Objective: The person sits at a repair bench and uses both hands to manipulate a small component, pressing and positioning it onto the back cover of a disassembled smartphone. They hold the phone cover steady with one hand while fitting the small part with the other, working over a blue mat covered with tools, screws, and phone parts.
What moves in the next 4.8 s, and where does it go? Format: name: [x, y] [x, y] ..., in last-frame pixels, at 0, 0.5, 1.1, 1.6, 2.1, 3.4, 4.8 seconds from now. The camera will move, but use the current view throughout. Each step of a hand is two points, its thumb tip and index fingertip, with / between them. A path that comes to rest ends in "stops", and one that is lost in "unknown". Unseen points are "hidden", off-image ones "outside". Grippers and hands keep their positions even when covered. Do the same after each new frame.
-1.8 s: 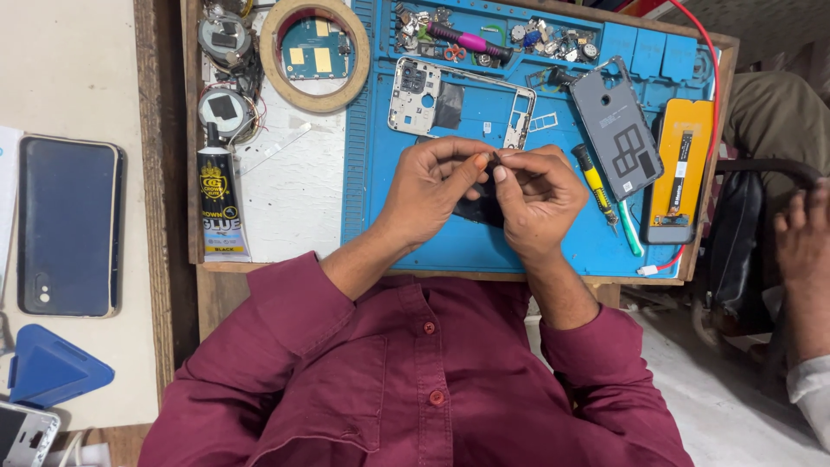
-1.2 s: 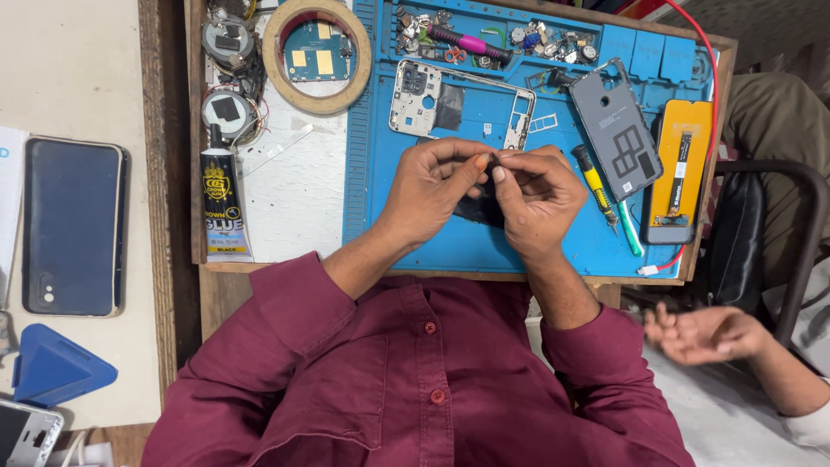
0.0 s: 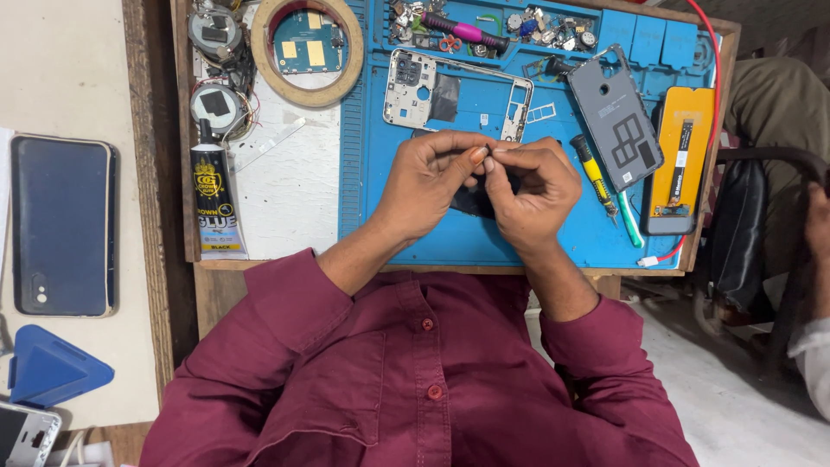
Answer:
small thin phone component: [489, 150] [492, 153] [501, 147] [519, 142] [512, 184] [513, 177] [531, 175]
black smartphone body: [472, 197] [472, 197] [472, 197] [472, 197] [472, 197] [472, 182] [457, 182]
left hand: [481, 153]/[493, 143] [482, 156]/[494, 143] [483, 157]/[494, 143] [452, 118]/[470, 110] [403, 108]/[422, 111] [436, 183]/[438, 142] [444, 177]/[449, 160]
right hand: [490, 159]/[497, 157] [493, 158]/[502, 159] [505, 155]/[514, 149] [519, 149]/[524, 139] [519, 187]/[523, 186] [522, 182]/[527, 174] [533, 187]/[541, 180]

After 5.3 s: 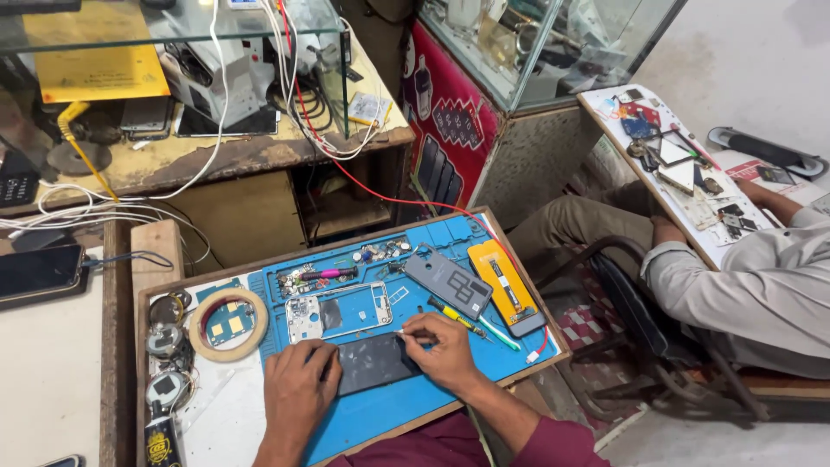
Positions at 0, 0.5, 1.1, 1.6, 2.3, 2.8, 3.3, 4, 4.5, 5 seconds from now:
small thin phone component: [399, 333] [399, 335] [397, 332] [396, 330] [361, 332] [357, 340] [357, 342] [358, 341] [358, 341] [362, 335]
left hand: [337, 356]/[333, 346] [337, 358]/[332, 348] [337, 356]/[332, 346] [334, 353]/[330, 346] [362, 331]/[366, 327] [359, 337]/[364, 332] stops
right hand: [405, 335]/[404, 330] [406, 338]/[405, 333] [402, 334]/[403, 323] [403, 331]/[402, 324] [368, 339]/[367, 329] [362, 347]/[363, 339] [360, 346]/[361, 339] [359, 343]/[358, 335] [364, 342]/[364, 337] [365, 334]/[365, 328]

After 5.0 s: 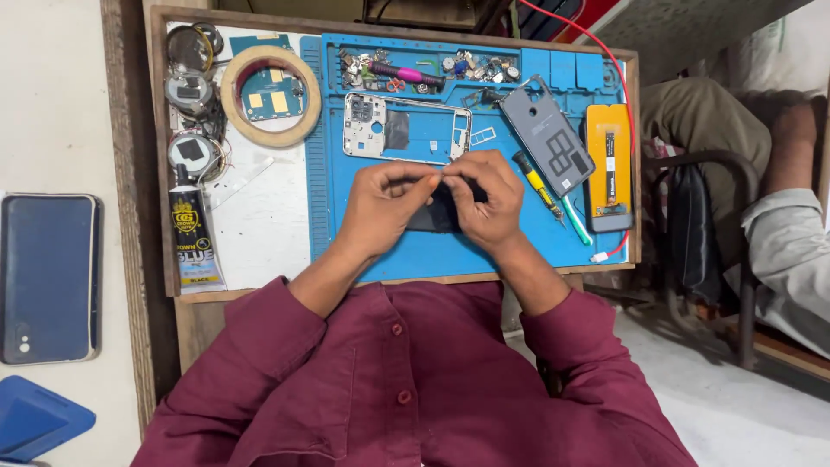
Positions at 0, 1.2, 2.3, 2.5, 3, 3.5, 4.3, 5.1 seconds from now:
left hand: [440, 177]/[445, 167] [440, 173]/[444, 169] [433, 185]/[430, 175] [434, 186]/[432, 173] [431, 189]/[431, 174] [431, 190]/[434, 177] [432, 196]/[431, 184] [438, 183]/[443, 180]
right hand: [445, 172]/[449, 166] [443, 179]/[445, 172] [443, 185]/[444, 173] [442, 182]/[443, 171] [440, 184]/[441, 174] [441, 184]/[442, 174] [446, 189]/[449, 181] [449, 183]/[454, 175]

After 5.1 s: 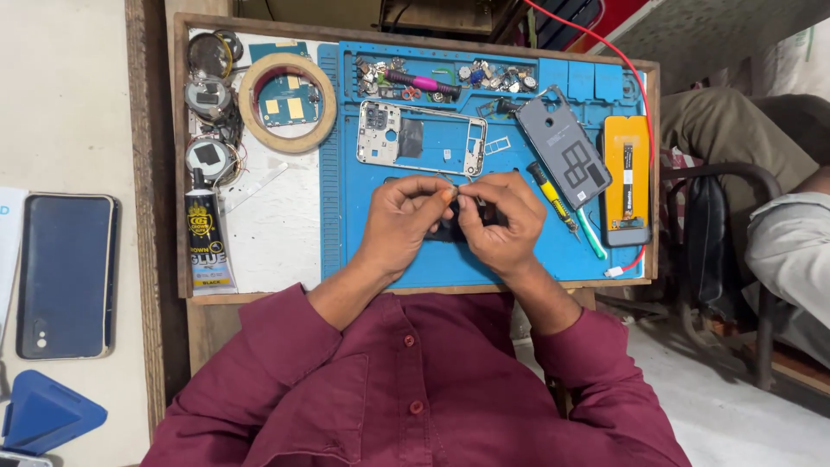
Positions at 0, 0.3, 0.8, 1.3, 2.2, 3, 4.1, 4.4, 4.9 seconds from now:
small thin phone component: [456, 189] [457, 190] [455, 192] [456, 197] [461, 193] [464, 183] [441, 177] [439, 188] [429, 184]
left hand: [449, 194]/[454, 192] [451, 200]/[454, 192] [451, 202]/[453, 196] [454, 206]/[453, 197] [454, 197]/[459, 196] [449, 191]/[452, 188] [432, 175]/[435, 169] [433, 180]/[436, 174] [429, 183]/[433, 176]
right hand: [460, 195]/[466, 188] [460, 195]/[465, 189] [457, 196]/[463, 188] [457, 197]/[465, 193] [471, 193]/[467, 190] [480, 187]/[479, 178] [453, 179]/[451, 170] [457, 183]/[452, 169] [434, 187]/[438, 176]

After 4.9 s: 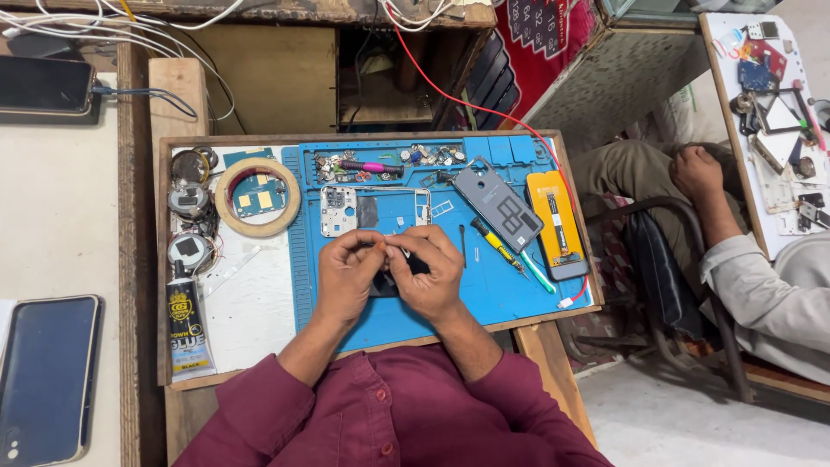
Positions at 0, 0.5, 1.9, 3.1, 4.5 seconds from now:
right hand: [389, 246]/[391, 236] [407, 236]/[405, 220] [402, 239]/[401, 232] [398, 244]/[396, 236] [396, 238]/[398, 228]

